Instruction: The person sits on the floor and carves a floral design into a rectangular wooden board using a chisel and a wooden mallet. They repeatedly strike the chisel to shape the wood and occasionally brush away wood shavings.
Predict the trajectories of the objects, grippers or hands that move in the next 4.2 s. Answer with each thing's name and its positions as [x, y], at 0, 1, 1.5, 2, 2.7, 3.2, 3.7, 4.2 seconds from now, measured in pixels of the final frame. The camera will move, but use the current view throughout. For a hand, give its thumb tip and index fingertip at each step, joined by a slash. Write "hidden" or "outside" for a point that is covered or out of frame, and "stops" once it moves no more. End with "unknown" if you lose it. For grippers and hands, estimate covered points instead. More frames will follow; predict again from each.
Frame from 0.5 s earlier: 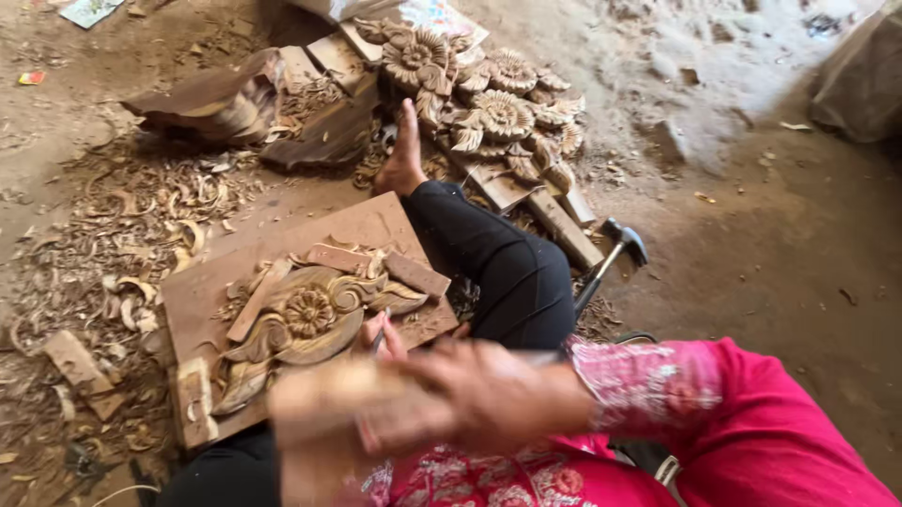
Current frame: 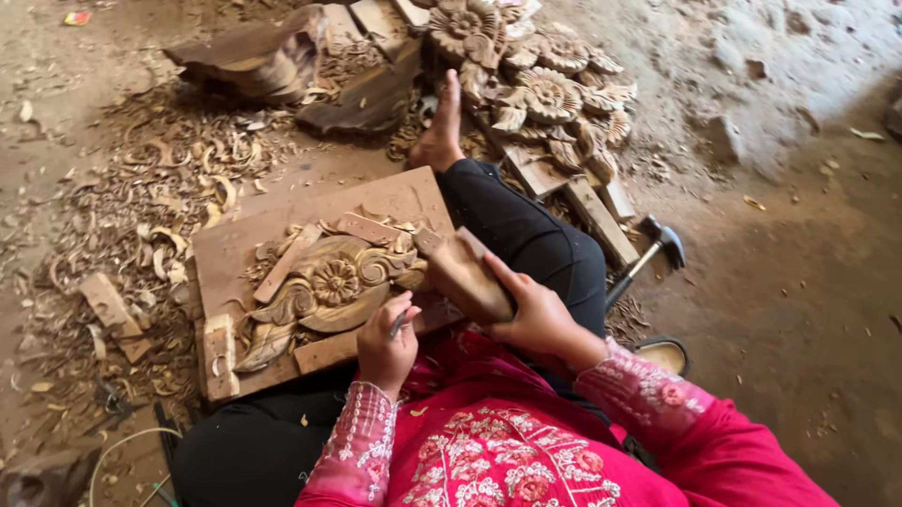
wooden mallet: [469, 276] [582, 283] [601, 289] [571, 306] [545, 266] [561, 280] [556, 278] [546, 295]
metal chisel: [399, 323] [504, 312] [489, 319] [488, 307] [455, 282] [391, 278] [380, 335] [424, 329]
left hand: [412, 310]/[406, 303] [511, 315]/[502, 315] [513, 328]/[499, 323] [507, 313]/[494, 314] [463, 269]/[462, 279] [394, 284]/[388, 281] [394, 324]/[383, 318] [424, 322]/[419, 315]
right hand: [486, 335]/[487, 252] [570, 334]/[616, 268] [583, 345]/[636, 272] [577, 377]/[611, 297] [552, 331]/[582, 235] [557, 327]/[593, 262] [554, 327]/[583, 263] [553, 343]/[580, 278]

